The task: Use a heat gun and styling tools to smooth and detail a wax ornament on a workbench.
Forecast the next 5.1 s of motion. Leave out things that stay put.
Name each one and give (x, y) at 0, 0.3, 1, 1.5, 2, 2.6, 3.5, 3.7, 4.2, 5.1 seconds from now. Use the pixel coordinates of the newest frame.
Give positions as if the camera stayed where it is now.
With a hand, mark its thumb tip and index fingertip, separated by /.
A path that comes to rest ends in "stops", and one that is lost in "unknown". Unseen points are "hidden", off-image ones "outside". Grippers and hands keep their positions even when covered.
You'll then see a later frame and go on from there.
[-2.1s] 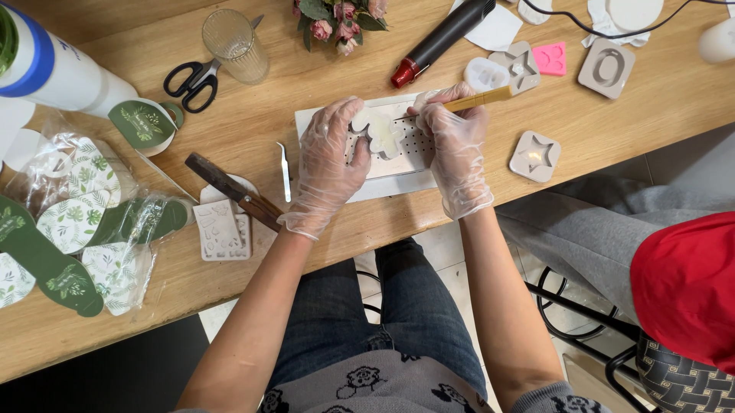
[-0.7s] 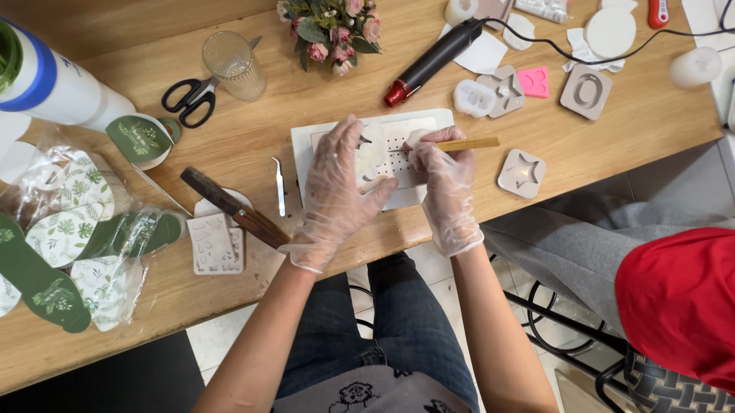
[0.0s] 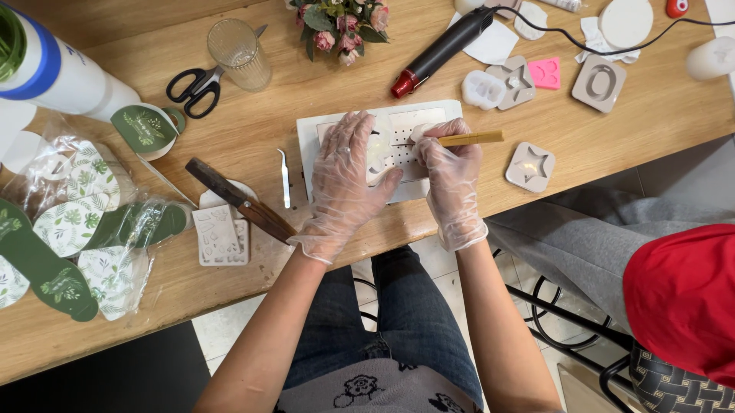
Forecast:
white wax ornament: (378, 150) (378, 149) (378, 149) (377, 148) (377, 149) (377, 147) (392, 148) (391, 146) (392, 147) (398, 145)
gold-handled styling tool: (456, 140) (458, 138) (457, 130) (455, 126) (455, 125) (453, 119) (479, 138) (476, 136) (480, 132) (490, 134)
left hand: (399, 174)/(371, 117) (399, 174)/(371, 117) (398, 174)/(370, 117) (398, 175)/(370, 117) (397, 176)/(369, 118) (398, 176)/(370, 118) (397, 172)/(395, 106) (396, 170)/(394, 114) (397, 169)/(394, 117) (385, 163)/(415, 114)
right hand: (421, 149)/(427, 138) (422, 145)/(429, 134) (422, 136)/(429, 125) (419, 133)/(427, 121) (419, 130)/(427, 121) (415, 125)/(421, 115) (444, 138)/(453, 133) (439, 136)/(450, 133) (443, 135)/(451, 128) (453, 131)/(469, 128)

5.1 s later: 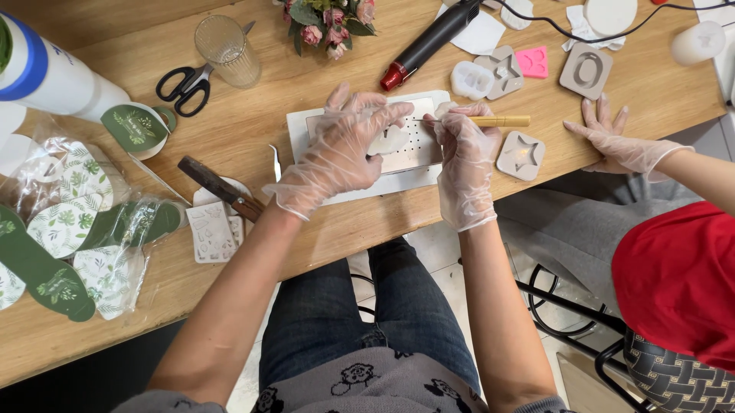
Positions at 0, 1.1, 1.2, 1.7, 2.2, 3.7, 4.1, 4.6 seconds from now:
white wax ornament: (389, 135) (382, 134) (381, 135) (367, 134) (369, 122) stops
gold-handled styling tool: (480, 122) (467, 118) (468, 119) (464, 119) (461, 127) (455, 112) (451, 110) (441, 112)
left hand: (376, 154)/(405, 104) (392, 156)/(386, 109) (392, 156)/(386, 108) (383, 159)/(352, 83) (358, 138)/(350, 71) (380, 149)/(354, 88) stops
right hand: (443, 119)/(459, 116) (434, 126)/(438, 117) (434, 124)/(439, 115) (433, 121)/(441, 117) (432, 131)/(434, 128) (423, 118)/(435, 113) (418, 119)/(427, 111) (409, 121)/(414, 117)

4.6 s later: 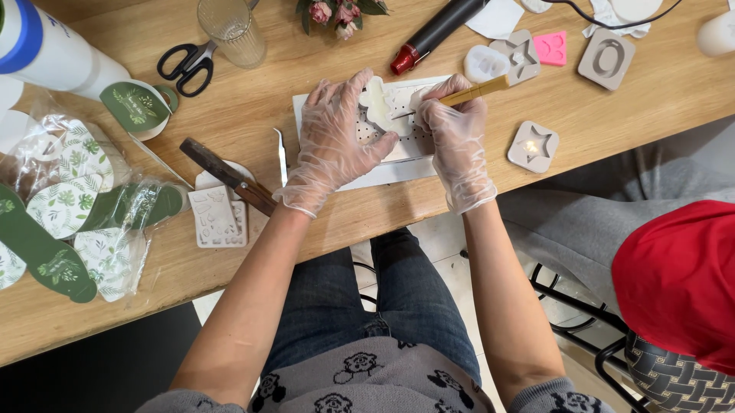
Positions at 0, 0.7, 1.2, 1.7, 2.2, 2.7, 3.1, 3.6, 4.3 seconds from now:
right hand: (423, 108)/(429, 103) (421, 108)/(426, 105) (424, 106)/(429, 103) (429, 100)/(437, 95) (458, 80)/(450, 87) (465, 69)/(456, 80) (453, 74)/(447, 77) (450, 77)/(446, 83) (447, 78)/(444, 84)

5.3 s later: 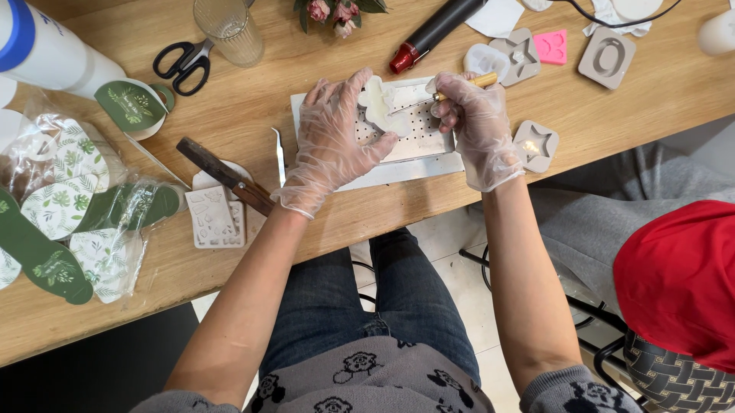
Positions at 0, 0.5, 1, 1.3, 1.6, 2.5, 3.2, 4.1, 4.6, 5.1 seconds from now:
white wax ornament: (379, 107) (381, 106) (380, 106) (380, 105) (380, 105) (379, 105) (380, 105) (382, 126) stops
gold-handled styling tool: (448, 93) (448, 93) (448, 92) (448, 92) (450, 92) (449, 91) (458, 88) (504, 185) (420, 195) (370, 264)
ribbed clear glass cup: (229, 30) (229, 30) (229, 30) (229, 30) (229, 30) (229, 30) (229, 30) (232, 22) (219, 136) (210, 298)
left hand: (393, 136)/(369, 70) (396, 136)/(370, 70) (395, 135)/(370, 70) (396, 135)/(371, 69) (396, 134)/(371, 69) (394, 135)/(370, 68) (394, 135)/(370, 68) (275, 50)/(216, 11) (271, 154)/(225, 94) (291, 246)/(227, 206)
right hand: (443, 79)/(445, 84) (445, 78)/(450, 84) (446, 78)/(450, 85) (443, 78)/(448, 84) (446, 76)/(450, 84) (445, 77)/(450, 85) (461, 72)/(454, 73) (515, 177)/(505, 174) (419, 195)/(420, 186) (350, 270)/(356, 251)

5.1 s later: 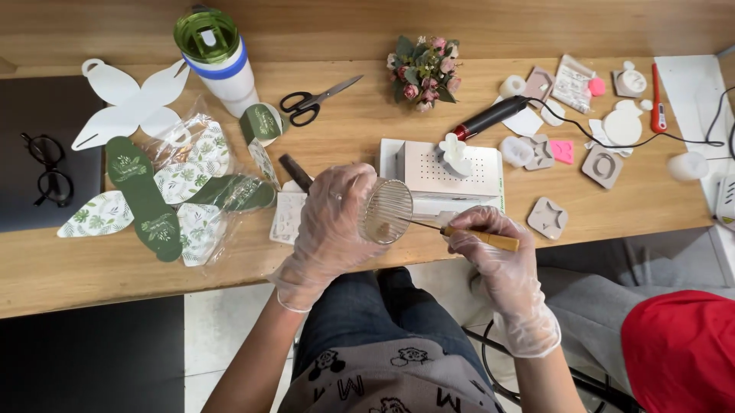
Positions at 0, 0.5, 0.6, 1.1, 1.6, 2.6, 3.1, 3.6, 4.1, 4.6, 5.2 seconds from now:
gold-handled styling tool: (462, 234) (467, 244) (464, 249) (469, 267) (471, 271) (439, 282) (462, 288) (597, 241) (519, 156) (500, 150) (496, 155)
ribbed clear glass cup: (382, 211) (385, 217) (384, 220) (389, 229) (392, 232) (389, 230) (376, 221) (352, 144) (363, 117) (361, 121) (361, 124)
left hand: (392, 224)/(377, 173) (388, 227)/(378, 183) (388, 228)/(380, 183) (393, 234)/(386, 191) (390, 244)/(393, 196) (383, 246)/(390, 194) (381, 245)/(371, 185) (376, 169)/(341, 121) (385, 131)/(352, 100) (382, 137)/(350, 106) (339, 166)/(347, 137)
right hand: (445, 238)/(451, 225) (453, 250)/(451, 242) (455, 260)/(449, 250) (455, 274)/(449, 269) (454, 279)/(455, 273) (456, 302)/(431, 280) (504, 319)/(453, 308) (596, 238)/(598, 237) (535, 151)/(531, 153) (514, 145)/(514, 148) (512, 148)/(509, 150)

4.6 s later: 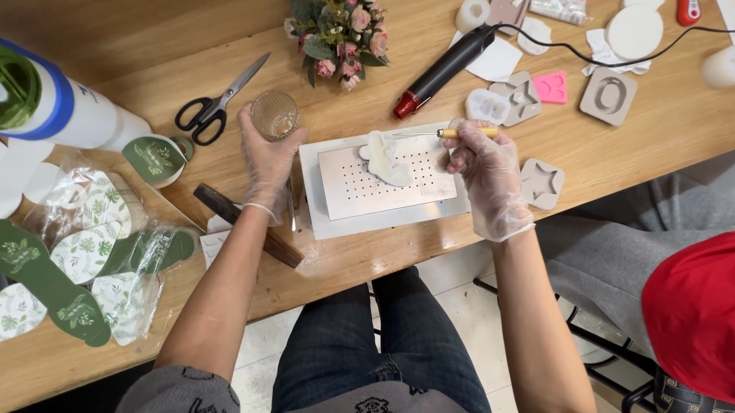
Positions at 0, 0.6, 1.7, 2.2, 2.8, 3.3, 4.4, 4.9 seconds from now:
gold-handled styling tool: (450, 133) (449, 135) (442, 134) (443, 139) (440, 135) (441, 143) (436, 138) (435, 130)
left hand: (307, 131)/(258, 100) (271, 172)/(270, 135) stops
right hand: (467, 125)/(468, 126) (468, 125)/(465, 127) (460, 124)/(462, 127) (462, 128)/(464, 131) (459, 125)/(460, 128) (457, 132)/(459, 135) (451, 125)/(454, 129) (450, 115)/(453, 119)

